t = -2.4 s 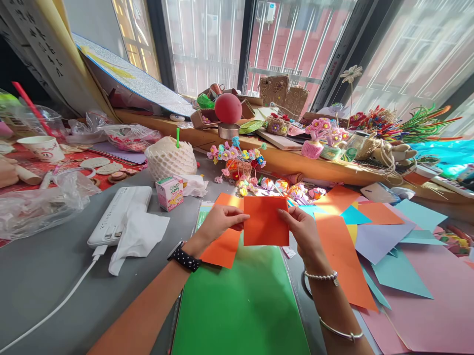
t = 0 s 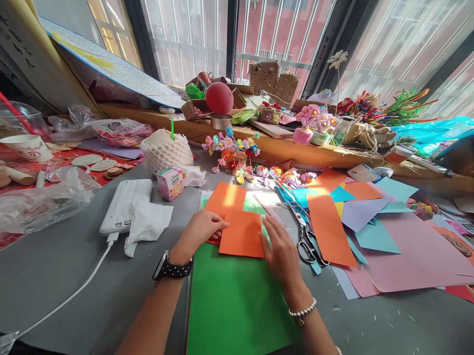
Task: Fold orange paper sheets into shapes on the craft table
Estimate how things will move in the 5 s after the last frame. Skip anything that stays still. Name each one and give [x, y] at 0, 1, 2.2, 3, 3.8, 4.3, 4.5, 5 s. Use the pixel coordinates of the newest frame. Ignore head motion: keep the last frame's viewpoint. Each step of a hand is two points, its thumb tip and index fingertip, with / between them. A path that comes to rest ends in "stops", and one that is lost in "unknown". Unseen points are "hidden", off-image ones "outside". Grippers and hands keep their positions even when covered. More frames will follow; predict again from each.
small ruler: [271, 214] [271, 214] [271, 214] [264, 202] [270, 217] [268, 212] [261, 211] [259, 209]
left hand: [230, 224]/[225, 231] [249, 233]/[258, 219] [250, 234]/[257, 218] [250, 233]/[258, 217] [250, 234]/[257, 218] [246, 232]/[252, 217] [238, 228]/[245, 214] [237, 231]/[239, 215]
right hand: [264, 235]/[259, 218] [254, 241]/[252, 222] [267, 276]/[259, 260] [265, 205]/[263, 204] [272, 224]/[266, 223] [266, 218]/[264, 220] [262, 215]/[258, 214] [255, 215]/[254, 218]

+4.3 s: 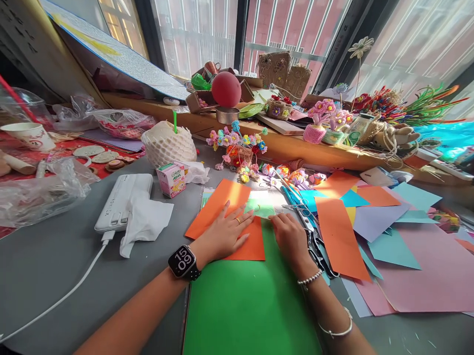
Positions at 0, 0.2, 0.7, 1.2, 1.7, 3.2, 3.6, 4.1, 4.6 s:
folded orange paper: [250, 243] [243, 239] [239, 236] stops
small ruler: [276, 216] [268, 214] [266, 212] [263, 213] [264, 218] [264, 215] [264, 219] [267, 247] [274, 252]
left hand: [251, 236]/[257, 218] [242, 230]/[250, 215] [241, 233]/[243, 215] [243, 236]/[245, 214] [240, 231]/[244, 214] [243, 235]/[244, 215] unknown
right hand: [272, 220]/[269, 222] [268, 217]/[263, 216] [260, 216]/[258, 220] [260, 218]/[256, 218] [258, 222]/[256, 225] [265, 219]/[260, 220] [260, 222]/[258, 226] [261, 251]/[259, 253] [267, 250]/[262, 254]

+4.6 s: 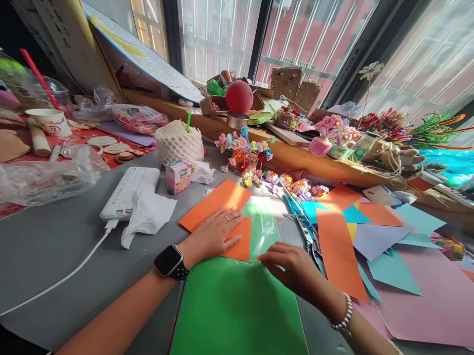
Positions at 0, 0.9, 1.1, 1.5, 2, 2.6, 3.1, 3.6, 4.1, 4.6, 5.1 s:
small ruler: [274, 258] [266, 220] [267, 223] [267, 248] [271, 269] [268, 236] [274, 273] [274, 233] [272, 233] [276, 258] [280, 271]
right hand: [265, 256]/[259, 260] [257, 226]/[255, 232] [257, 229]/[255, 235] [258, 247]/[254, 253] [261, 261]/[257, 269] [258, 234]/[254, 237] [263, 271]/[253, 270] [261, 226]/[257, 230] [258, 226]/[256, 231] [259, 254]/[257, 258] [262, 269]/[259, 274]

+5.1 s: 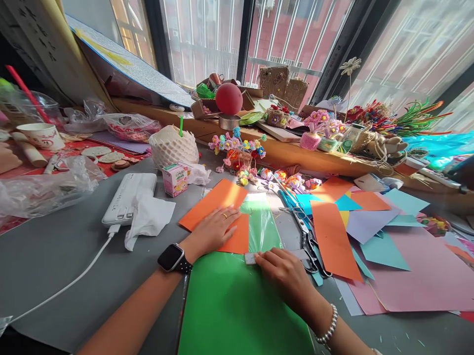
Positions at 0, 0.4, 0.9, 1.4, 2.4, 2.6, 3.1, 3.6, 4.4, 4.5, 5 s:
folded orange paper: [236, 237] [235, 237] [236, 236] [244, 214] [256, 208] [257, 207] [257, 206] [259, 206] [276, 203] [279, 203] [284, 211]
small ruler: [276, 256] [283, 208] [291, 215] stops
left hand: [236, 227]/[243, 214] [236, 228]/[242, 214] [237, 226]/[241, 206] [231, 204]/[226, 191] [254, 207]/[254, 198] [256, 211]/[254, 194] [258, 214]/[255, 194] [246, 197]/[249, 198] [259, 189]/[258, 190] [265, 190]/[264, 192] [278, 202]/[282, 198]
right hand: [262, 260]/[259, 265] [276, 212]/[272, 207] [245, 220]/[246, 215] [264, 209]/[262, 212] [251, 215]/[256, 193] [248, 219]/[253, 194] [247, 223]/[251, 195] [271, 205]/[268, 202] [290, 204]/[297, 192] [293, 203]/[310, 187] [290, 206]/[283, 202]

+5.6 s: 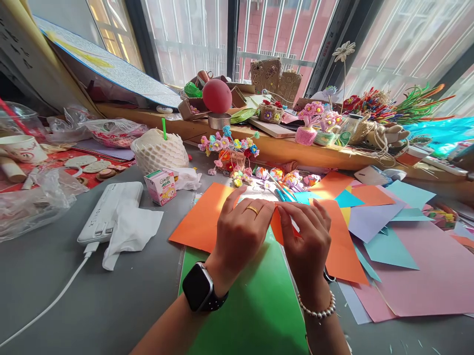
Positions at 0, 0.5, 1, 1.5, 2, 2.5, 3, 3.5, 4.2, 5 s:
folded orange paper: [276, 221] [274, 224] [274, 221] [261, 229] [252, 237] [256, 257] [256, 260] [260, 262] [259, 248] [255, 245]
left hand: [271, 209]/[275, 205] [269, 211]/[274, 207] [267, 208]/[269, 206] [255, 203]/[254, 207] [249, 215]/[247, 218] [254, 231]/[249, 235] [255, 233]/[248, 238] [255, 237]/[248, 243] [254, 226]/[250, 233] [255, 212]/[254, 219]
right hand: [284, 212]/[275, 207] [282, 212]/[274, 209] [279, 211]/[272, 209] [300, 211]/[298, 204] [282, 214]/[280, 218] [280, 228]/[277, 234] [279, 230]/[278, 236] [280, 232]/[279, 238] [298, 218]/[283, 229] [260, 217]/[258, 225]

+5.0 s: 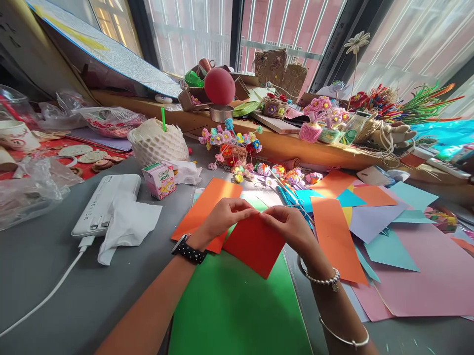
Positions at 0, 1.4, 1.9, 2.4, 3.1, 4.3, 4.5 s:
folded orange paper: [256, 244] [254, 246] [250, 243] [250, 250] [246, 217] [260, 215] [264, 211]
left hand: [257, 210]/[255, 216] [257, 213]/[254, 221] [253, 211]/[253, 217] [253, 212]/[252, 218] [234, 194]/[233, 198] [250, 205]/[251, 196] [247, 202]/[251, 200]
right hand: [261, 216]/[259, 223] [265, 219]/[262, 225] [263, 216]/[260, 222] [260, 221]/[256, 228] [277, 208]/[273, 212] [285, 205]/[288, 213] [289, 202]/[294, 198]

